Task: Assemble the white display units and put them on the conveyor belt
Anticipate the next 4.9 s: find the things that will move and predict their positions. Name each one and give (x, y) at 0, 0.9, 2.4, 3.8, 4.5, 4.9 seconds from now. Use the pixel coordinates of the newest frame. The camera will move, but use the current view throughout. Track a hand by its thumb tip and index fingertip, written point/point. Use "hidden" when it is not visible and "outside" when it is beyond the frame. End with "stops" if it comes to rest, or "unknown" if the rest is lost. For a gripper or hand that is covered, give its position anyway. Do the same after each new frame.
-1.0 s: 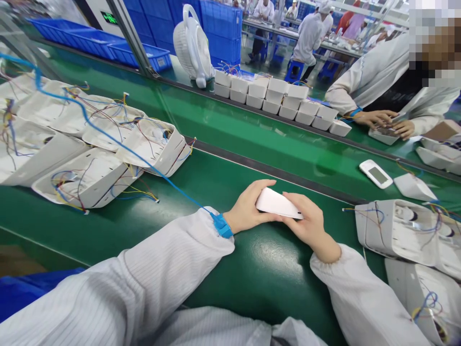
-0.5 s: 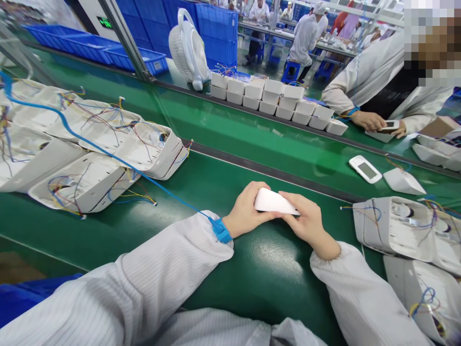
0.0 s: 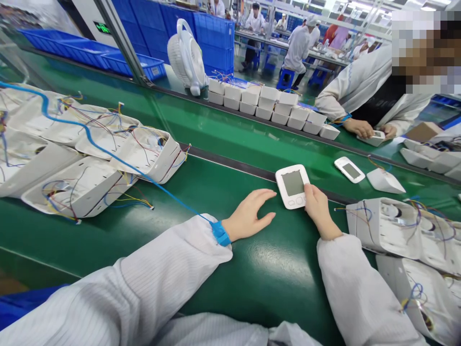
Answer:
white assembled display unit: (293, 186) (238, 121) stops
white front panel with display: (349, 170) (349, 170) (313, 154) (305, 171) (290, 182) (266, 168)
white back housing with wires: (385, 182) (385, 182) (385, 182) (385, 182) (322, 160) (303, 160)
left hand: (274, 214)/(279, 195) (276, 224)/(278, 219) (275, 223)/(278, 220) (259, 189)/(267, 192) (266, 196)/(269, 189) (235, 169)/(243, 165)
right hand: (306, 183)/(300, 190) (274, 189)/(271, 184) (306, 163)/(320, 152) (262, 195)/(257, 195) (306, 165)/(313, 158) (309, 174)/(306, 180)

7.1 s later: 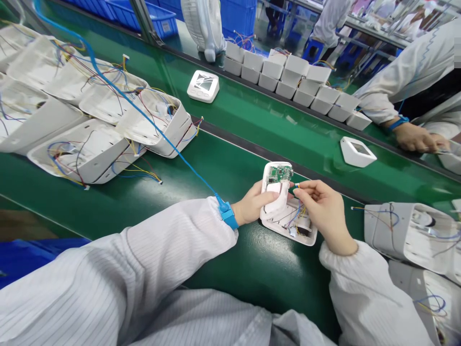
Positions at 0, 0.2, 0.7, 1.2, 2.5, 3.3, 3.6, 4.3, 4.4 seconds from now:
white front panel with display: (276, 187) (277, 189) (280, 192) (281, 193) (283, 196) (286, 198) (285, 198) (298, 189) (296, 189)
left hand: (282, 196)/(291, 185) (283, 199)/(291, 189) (287, 208)/(294, 192) (287, 210)/(295, 192) (287, 212)/(288, 206) (285, 211)/(295, 201) (285, 212)/(295, 201) (296, 226)/(294, 182) (294, 223)/(293, 179)
right hand: (294, 190)/(295, 188) (294, 190)/(294, 191) (289, 193)/(291, 198) (289, 194)/(290, 200) (292, 195)/(297, 193) (291, 197)/(298, 179) (289, 197)/(298, 178) (286, 206)/(281, 210) (287, 205)/(281, 206)

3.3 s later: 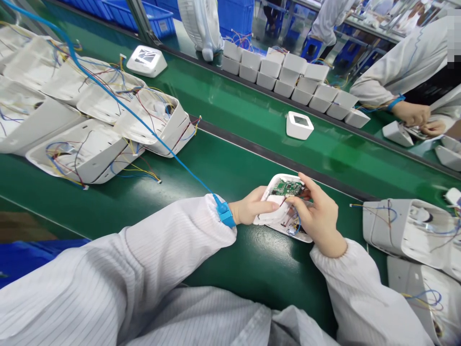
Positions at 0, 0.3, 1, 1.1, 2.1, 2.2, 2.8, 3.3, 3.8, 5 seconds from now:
white front panel with display: (283, 195) (283, 195) (295, 187) (294, 187) (281, 182) (281, 182) (283, 183) (285, 186) (288, 190) (287, 190)
left hand: (283, 208)/(293, 198) (283, 209)/(292, 198) (293, 222)/(291, 180) (292, 220)/(291, 176) (280, 216)/(288, 171) (280, 216)/(288, 171) (281, 217)/(289, 172) (284, 217)/(296, 177) (289, 219)/(300, 176) (290, 218)/(298, 176)
right hand: (288, 195)/(295, 176) (287, 194)/(295, 176) (284, 203)/(279, 207) (285, 202)/(279, 203) (282, 194)/(282, 196) (282, 194)/(281, 195) (284, 193)/(281, 195) (286, 194)/(281, 198) (285, 194)/(282, 195) (293, 206)/(286, 210)

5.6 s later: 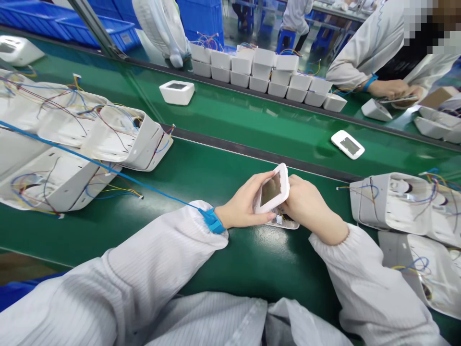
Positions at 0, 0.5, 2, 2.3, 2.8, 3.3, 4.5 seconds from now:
white front panel with display: (272, 190) (277, 209) (268, 204) (269, 202) (266, 193) (265, 183) hidden
white back housing with wires: (281, 218) hidden (270, 186) (271, 185) (268, 174) (264, 171) hidden
left hand: (274, 218)/(277, 172) (270, 232)/(287, 194) (270, 193)/(272, 181) (269, 192)/(274, 181) (262, 179)/(266, 172) (265, 184)/(252, 149) (265, 182)/(266, 171)
right hand: (277, 195)/(275, 196) (288, 179)/(281, 178) (283, 176)/(279, 178) (285, 175)/(279, 175) (281, 176)/(278, 170) (272, 188)/(277, 170) unknown

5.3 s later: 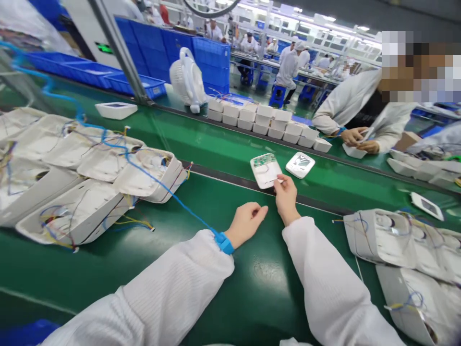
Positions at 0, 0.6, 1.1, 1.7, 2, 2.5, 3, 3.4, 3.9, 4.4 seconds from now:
white front panel with display: (266, 170) (320, 228) (338, 244) (320, 243) (299, 244) (295, 242) (297, 240) (299, 244) stops
white back housing with wires: (412, 300) (412, 300) (430, 314) (303, 272) (300, 267) stops
left hand: (267, 208)/(264, 216) (274, 221)/(280, 211) (278, 229)/(287, 221) (281, 243)/(286, 223) (278, 247)/(284, 229) (277, 249)/(281, 224) (277, 255)/(282, 227) (278, 256)/(284, 230) stops
right hand: (275, 180)/(275, 177) (339, 293)/(339, 284) outside/(432, 344) (327, 306)/(320, 298) outside/(324, 314) (288, 252)/(286, 253) (293, 239)/(289, 247) (294, 236)/(294, 244) (287, 245)/(285, 253) (289, 243)/(287, 250)

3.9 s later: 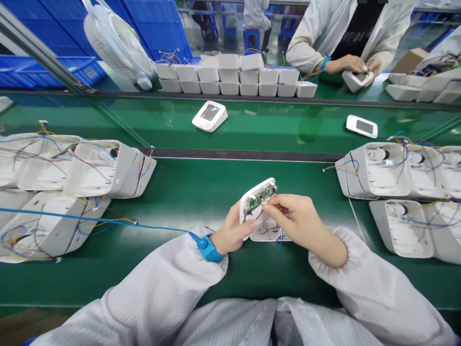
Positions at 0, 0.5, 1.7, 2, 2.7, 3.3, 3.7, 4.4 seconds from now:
white front panel with display: (258, 204) (258, 204) (261, 209) (269, 201) (257, 198) (258, 199) (255, 199) (254, 197)
left hand: (258, 220)/(264, 193) (260, 218)/(263, 192) (259, 221)/(268, 204) (236, 203)/(257, 185) (262, 227)/(266, 184) (262, 231)/(260, 182) (257, 233)/(257, 183) (258, 226)/(262, 187)
right hand: (266, 205)/(267, 213) (269, 203)/(269, 210) (267, 206)/(270, 183) (276, 202)/(276, 193) (276, 202)/(276, 205) (263, 204)/(267, 206) stops

